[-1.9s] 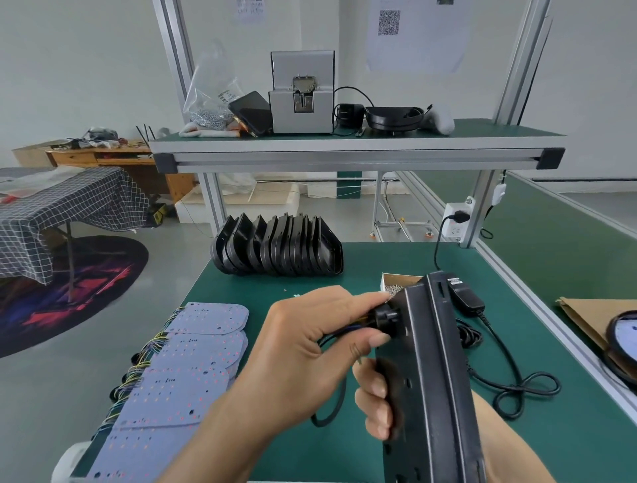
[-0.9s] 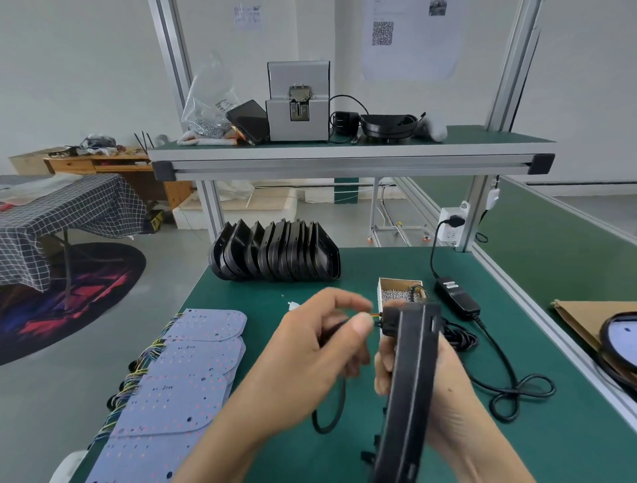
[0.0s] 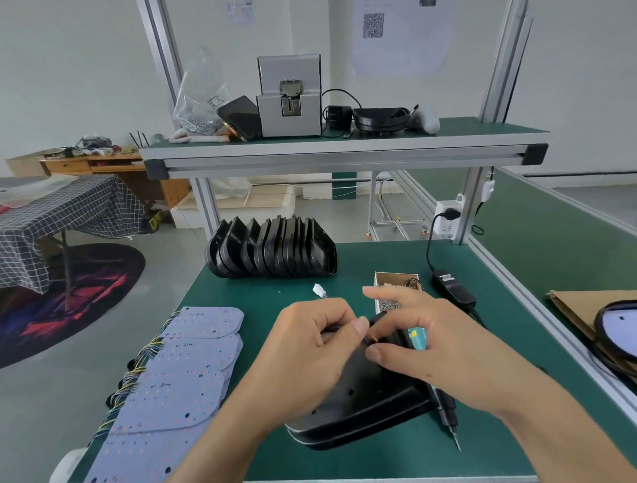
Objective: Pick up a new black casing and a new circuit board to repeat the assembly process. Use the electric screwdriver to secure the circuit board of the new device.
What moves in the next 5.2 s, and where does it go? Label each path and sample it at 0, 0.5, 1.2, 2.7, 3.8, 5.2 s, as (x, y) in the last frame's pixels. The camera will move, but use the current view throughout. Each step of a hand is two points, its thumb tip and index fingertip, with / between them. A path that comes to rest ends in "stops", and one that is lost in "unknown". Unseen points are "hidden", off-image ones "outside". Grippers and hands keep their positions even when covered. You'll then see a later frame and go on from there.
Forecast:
black casing with circuit board and cable: (360, 388) (371, 389) (326, 351) (335, 379) (344, 388) (358, 393)
teal electric screwdriver: (426, 354) (426, 354) (426, 354) (426, 354) (419, 336) (469, 340)
left hand: (365, 320)/(351, 349) (377, 319)/(360, 349) (296, 308)/(309, 317) (323, 388)/(325, 382) (335, 389)/(317, 406) (399, 316)/(403, 308)
right hand: (366, 354)/(363, 348) (388, 361)/(373, 340) (333, 333)/(333, 309) (349, 377)/(351, 383) (405, 353)/(429, 348) (445, 349)/(428, 342)

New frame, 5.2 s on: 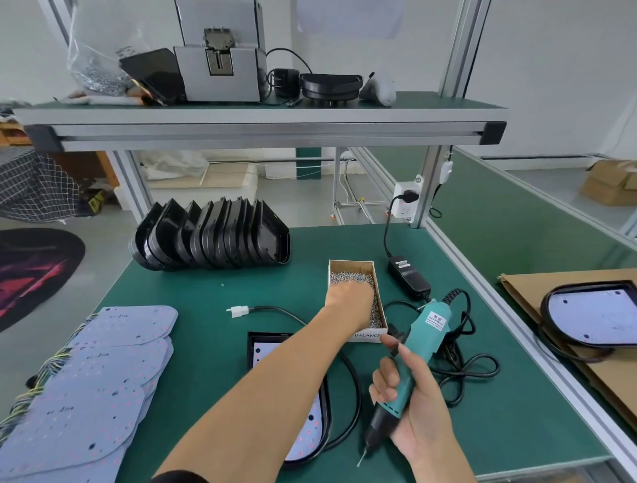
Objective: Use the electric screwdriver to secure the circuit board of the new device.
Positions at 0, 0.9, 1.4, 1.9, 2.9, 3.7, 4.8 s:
black casing with circuit board and cable: (302, 418) (302, 418) (302, 418) (302, 418) (302, 418) (290, 389) (284, 393)
teal electric screwdriver: (410, 367) (413, 358) (430, 315) (417, 321) (418, 345) (360, 366) (341, 378)
small silver screw: hidden hidden (304, 352) (296, 349) (304, 375) (290, 428) (286, 432)
left hand: (352, 307)/(357, 298) (356, 298)/(358, 292) (287, 361)/(291, 357) (277, 362)/(290, 372) (285, 394)/(291, 385) (275, 404)/(256, 411) (274, 403)/(252, 415)
right hand: (395, 347)/(378, 339) (404, 330)/(386, 322) (429, 271)/(408, 272) (429, 261)/(403, 279) (417, 282)/(400, 296) (338, 331)/(337, 339) (316, 341)/(319, 354)

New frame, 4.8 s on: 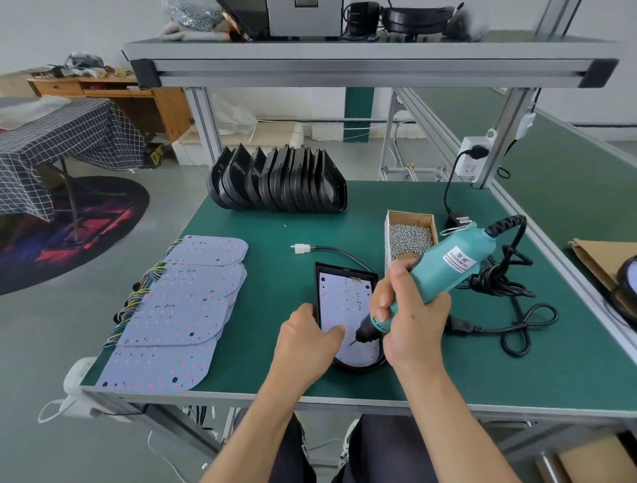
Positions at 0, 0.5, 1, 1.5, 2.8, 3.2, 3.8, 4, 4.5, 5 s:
teal electric screwdriver: (430, 280) (420, 279) (422, 278) (511, 284) (492, 318) (483, 304) (469, 284) (473, 282) (485, 278) (490, 277)
left hand: (337, 324)/(318, 330) (337, 323)/(319, 329) (338, 326)/(318, 331) (334, 284)/(315, 297) (415, 243)/(416, 246) (367, 284)/(373, 288) (351, 311)/(356, 323) (346, 307)/(352, 333) (341, 300)/(350, 335) (342, 307)/(347, 332)
right hand: (391, 263)/(394, 274) (381, 264)/(384, 276) (380, 266)/(383, 277) (513, 250)/(489, 251) (502, 290)/(480, 294) (498, 271)/(481, 274) (491, 246)/(470, 253) (493, 243)/(473, 252) (502, 239)/(480, 249) (485, 243)/(465, 254)

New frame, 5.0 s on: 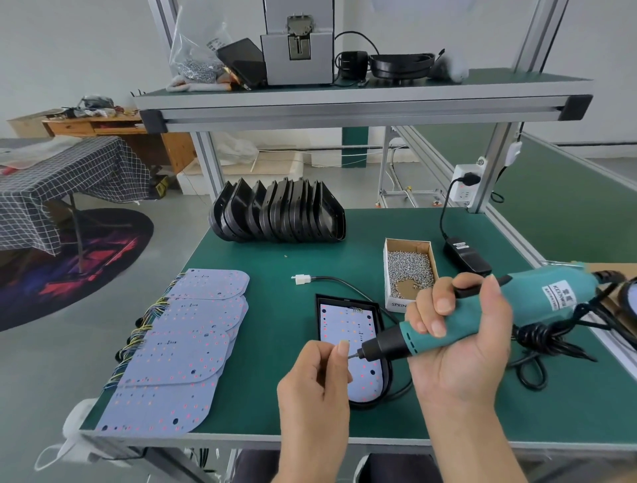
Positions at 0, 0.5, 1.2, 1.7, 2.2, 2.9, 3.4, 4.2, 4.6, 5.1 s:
black casing with circuit board and cable: (353, 345) (353, 345) (351, 349) (351, 348) (350, 348) (348, 348) (348, 346) (364, 353) stops
teal electric screwdriver: (483, 312) (451, 286) (403, 264) (398, 262) (390, 258) (383, 257) (402, 258) (477, 328) (481, 333) (474, 332)
small silver screw: (348, 357) (343, 326) (329, 317) (329, 315) (327, 315) (324, 317) (325, 316) hidden hidden hidden
left hand: (341, 343)/(347, 369) (304, 316)/(310, 318) (330, 332)/(314, 339) (329, 330)/(316, 338) (327, 332)/(313, 339) (327, 332)/(314, 341) (328, 332)/(315, 340) (403, 276)/(406, 277) (409, 285)/(404, 282) (407, 282)/(401, 282)
right hand: (476, 277)/(457, 290) (450, 255)/(435, 268) (384, 243)/(381, 255) (377, 243)/(375, 251) (363, 242)/(367, 249) (355, 243)/(360, 250) (377, 239)/(375, 247) (482, 295)/(469, 303) (482, 303)/(469, 309) (476, 301)/(463, 307)

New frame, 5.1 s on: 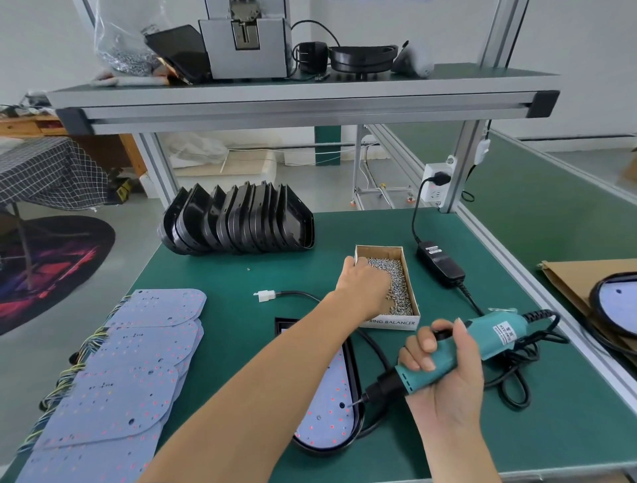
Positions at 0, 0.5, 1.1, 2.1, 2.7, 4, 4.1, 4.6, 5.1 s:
black casing with circuit board and cable: (328, 393) (328, 393) (328, 393) (328, 393) (328, 393) (321, 379) stops
teal electric screwdriver: (450, 355) (450, 352) (461, 326) (452, 324) (445, 327) (420, 294) (420, 295) (417, 294) (414, 294)
small silver screw: hidden hidden (352, 358) (348, 353) (347, 355) (338, 345) stops
left hand: (379, 293)/(372, 295) (374, 291)/(383, 292) (347, 349)/(344, 358) (337, 345)/(334, 359) (339, 358)/(337, 355) (297, 371)/(287, 370) stops
right hand: (450, 319)/(437, 328) (449, 316)/(436, 326) (475, 288)/(460, 299) (475, 286)/(456, 296) (474, 287)/(454, 298) (397, 269)/(394, 284) (398, 270)/(395, 286) (395, 270)/(391, 288) (391, 271)/(389, 288)

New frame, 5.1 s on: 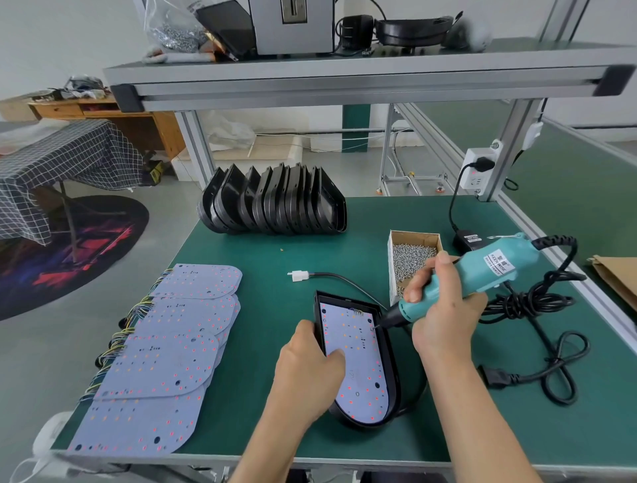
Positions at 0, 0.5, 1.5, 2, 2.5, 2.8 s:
black casing with circuit board and cable: (355, 359) (356, 358) (356, 358) (357, 358) (348, 355) (342, 349)
teal electric screwdriver: (461, 279) (450, 272) (448, 273) (456, 271) (485, 276) (476, 323)
right hand: (437, 254)/(433, 272) (423, 249)/(426, 264) (420, 253)/(426, 265) (428, 250)/(426, 261) (463, 236)/(461, 255) (457, 303)/(462, 307)

